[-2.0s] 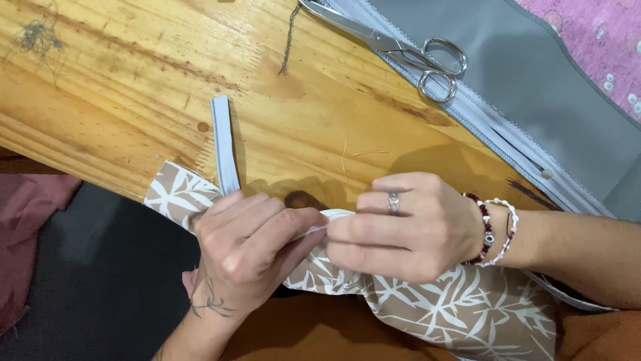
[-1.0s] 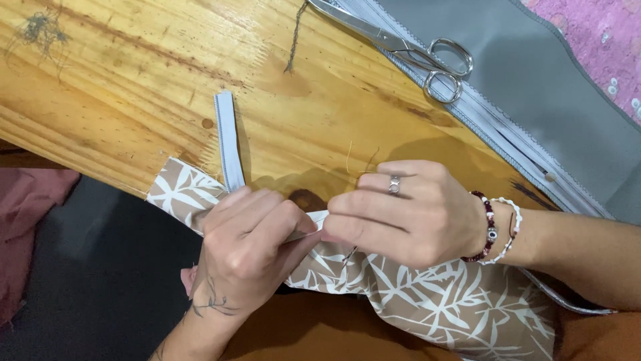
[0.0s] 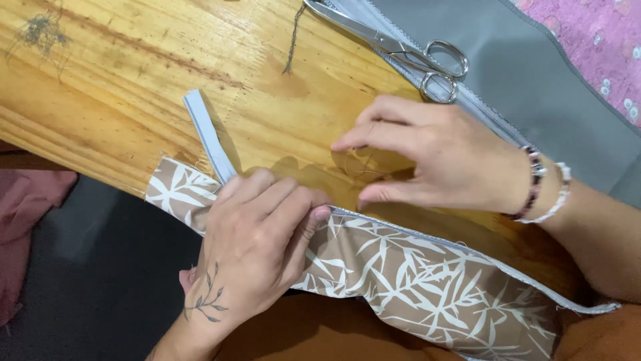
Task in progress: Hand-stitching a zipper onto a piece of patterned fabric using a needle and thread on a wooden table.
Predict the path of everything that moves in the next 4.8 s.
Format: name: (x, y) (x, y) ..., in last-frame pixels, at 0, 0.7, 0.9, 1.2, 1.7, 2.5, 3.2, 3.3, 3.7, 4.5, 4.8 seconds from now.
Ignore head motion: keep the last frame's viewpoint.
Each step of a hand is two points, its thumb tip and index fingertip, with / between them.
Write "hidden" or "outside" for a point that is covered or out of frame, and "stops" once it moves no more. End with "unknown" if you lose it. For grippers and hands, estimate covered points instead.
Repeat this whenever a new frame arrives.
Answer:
beige leaf-print fabric with zipper: (381, 261) (383, 262) (380, 264) (383, 266) (374, 265) (363, 287) (347, 303) (352, 300) stops
red seam ripper: (388, 155) (393, 191) (396, 179) (376, 145) hidden hidden (364, 237) (369, 234) (363, 245) (375, 242) (369, 246)
small wisp of tan thread: (358, 163) (353, 149) stops
left hand: (327, 209)/(320, 211) (318, 203)/(331, 194) (352, 217)/(332, 209) (356, 232)/(342, 226) (349, 241)/(335, 226) (308, 254)/(305, 250) (311, 258)/(318, 241) (309, 251)/(325, 235) (311, 253)/(317, 244) (314, 254)/(321, 245) (312, 253)/(319, 240)
right hand: (362, 205)/(339, 148) (344, 211)/(348, 205) (350, 211)/(345, 207) (384, 150)/(348, 166) (371, 198)/(358, 195) (367, 214)/(334, 230) (334, 238)/(331, 228) (337, 233)/(335, 224) (333, 246)/(333, 233) (345, 243)/(346, 232) (335, 242)/(337, 238)

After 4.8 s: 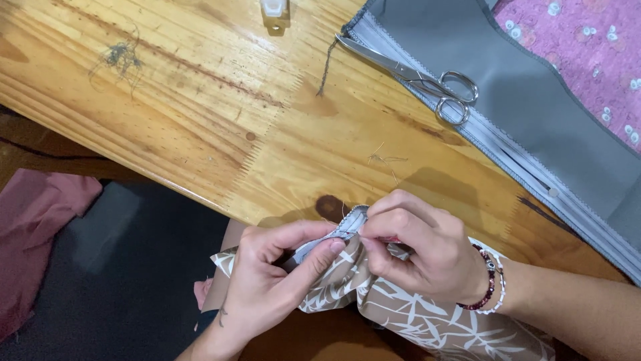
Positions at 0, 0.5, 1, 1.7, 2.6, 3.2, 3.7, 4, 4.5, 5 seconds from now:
beige leaf-print fabric with zipper: (379, 289) (375, 286) (374, 286) (375, 275) stops
red seam ripper: (393, 242) (392, 240) (390, 239) (402, 219) (399, 229) (396, 234) (405, 215) (397, 231) (395, 231) (404, 228)
left hand: (340, 247)/(346, 237) (342, 248)/(347, 238) (340, 245)/(345, 237) (341, 245)/(343, 236) (341, 244)/(345, 229) (338, 243)/(346, 222) stops
right hand: (361, 237)/(364, 233) (359, 239)/(360, 232) (362, 234)/(367, 231) (380, 217)/(383, 207) (373, 230)/(375, 217) (368, 232)/(377, 229) (382, 214)/(386, 203) (368, 227)/(375, 227) (365, 228)/(372, 224) (373, 227)/(377, 227)

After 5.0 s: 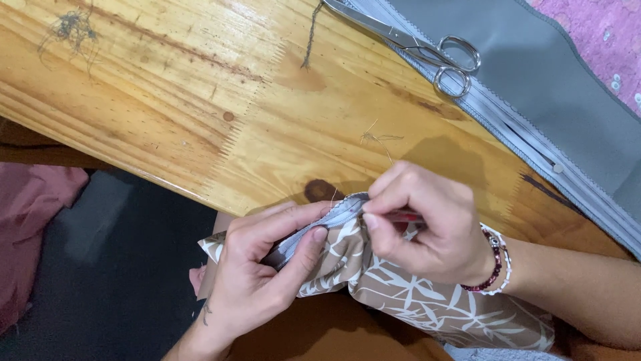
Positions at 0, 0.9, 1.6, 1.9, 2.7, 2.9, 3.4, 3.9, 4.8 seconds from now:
beige leaf-print fabric with zipper: (369, 269) (368, 265) (365, 269) (366, 268) (366, 272) (367, 271) (371, 276) (365, 290) (362, 283)
red seam ripper: (401, 216) (406, 196) (395, 217) (399, 208) (395, 216) (397, 213) (405, 212) (391, 241) (401, 224)
left hand: (326, 233)/(337, 210) (325, 233)/(340, 208) (315, 234)/(337, 210) (317, 235)/(339, 211) (311, 234)/(335, 214) (314, 237)/(336, 217) (346, 240)/(352, 212) (321, 250)/(334, 236) (317, 249)/(333, 234)
right hand: (366, 215)/(371, 214) (380, 193)/(383, 182) (366, 213)/(374, 213) (367, 205)/(375, 196) (364, 214)/(376, 212) (368, 212)/(372, 201) (377, 212)/(380, 200) (361, 238)/(367, 238) (368, 222)/(374, 225)

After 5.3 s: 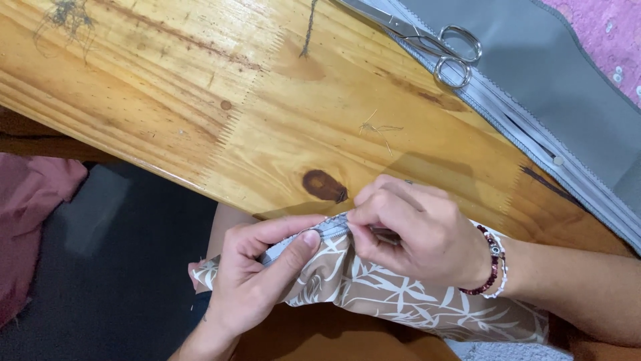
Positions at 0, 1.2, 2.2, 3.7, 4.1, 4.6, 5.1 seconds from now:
red seam ripper: (383, 233) (402, 204) (404, 189) (370, 225) (371, 226) (373, 220) (372, 219)
left hand: (316, 239)/(330, 224) (311, 240)/(326, 227) (310, 241)/(325, 229) (311, 231)/(320, 233) (314, 230)/(324, 230) (318, 230)/(330, 230) (318, 230)/(331, 233)
right hand: (350, 221)/(358, 222) (372, 201)/(376, 195) (377, 185)/(381, 175) (339, 227)/(343, 222) (342, 222)/(343, 220) stops

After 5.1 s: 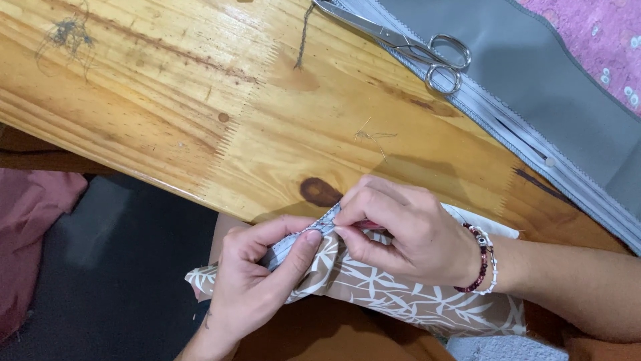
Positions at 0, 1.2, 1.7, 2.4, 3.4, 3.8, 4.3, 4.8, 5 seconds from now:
beige leaf-print fabric with zipper: (354, 275) (354, 273) (357, 263) (356, 271) (361, 266) (367, 261) (368, 264) stops
red seam ripper: (368, 225) (373, 224) (402, 181) (377, 222) (392, 193) (394, 187) (375, 209) (374, 211) (376, 217)
left hand: (316, 236)/(329, 239) (321, 238)/(334, 232) (318, 236)/(332, 233) (318, 237)/(332, 229) (346, 251)/(343, 210) (319, 190)/(324, 185) (300, 184)/(302, 180) (297, 188)/(296, 185) (303, 203)/(299, 205)
right hand: (338, 229)/(344, 228) (345, 222)/(350, 224) (372, 173)/(375, 167) (346, 222)/(353, 225) (368, 193)/(369, 184) (363, 188)/(364, 178) (341, 212)/(347, 209) (344, 209)/(351, 211) (342, 217)/(351, 215)

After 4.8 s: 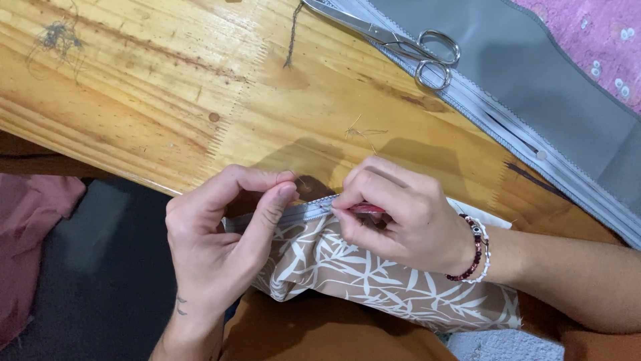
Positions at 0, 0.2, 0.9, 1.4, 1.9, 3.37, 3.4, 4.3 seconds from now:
beige leaf-print fabric with zipper: (361, 263) (360, 264) (353, 260) (357, 270) (359, 280) (364, 255) stops
red seam ripper: (366, 209) (368, 215) (366, 210) (378, 220) (378, 231) (356, 190) (355, 190) (393, 157)
left hand: (288, 187)/(287, 184) (294, 202)/(291, 204) (309, 219)/(301, 227) (322, 230)/(312, 235) (319, 248)/(312, 246) (286, 205)/(287, 208) (277, 197)/(278, 203) (344, 132)/(357, 102)
right hand: (336, 207)/(343, 210) (335, 216)/(343, 213) (337, 202)/(350, 211) (346, 218)/(354, 218) (349, 232)/(361, 236) (359, 193)/(348, 182) (358, 192)/(348, 182) (405, 145)/(397, 148)

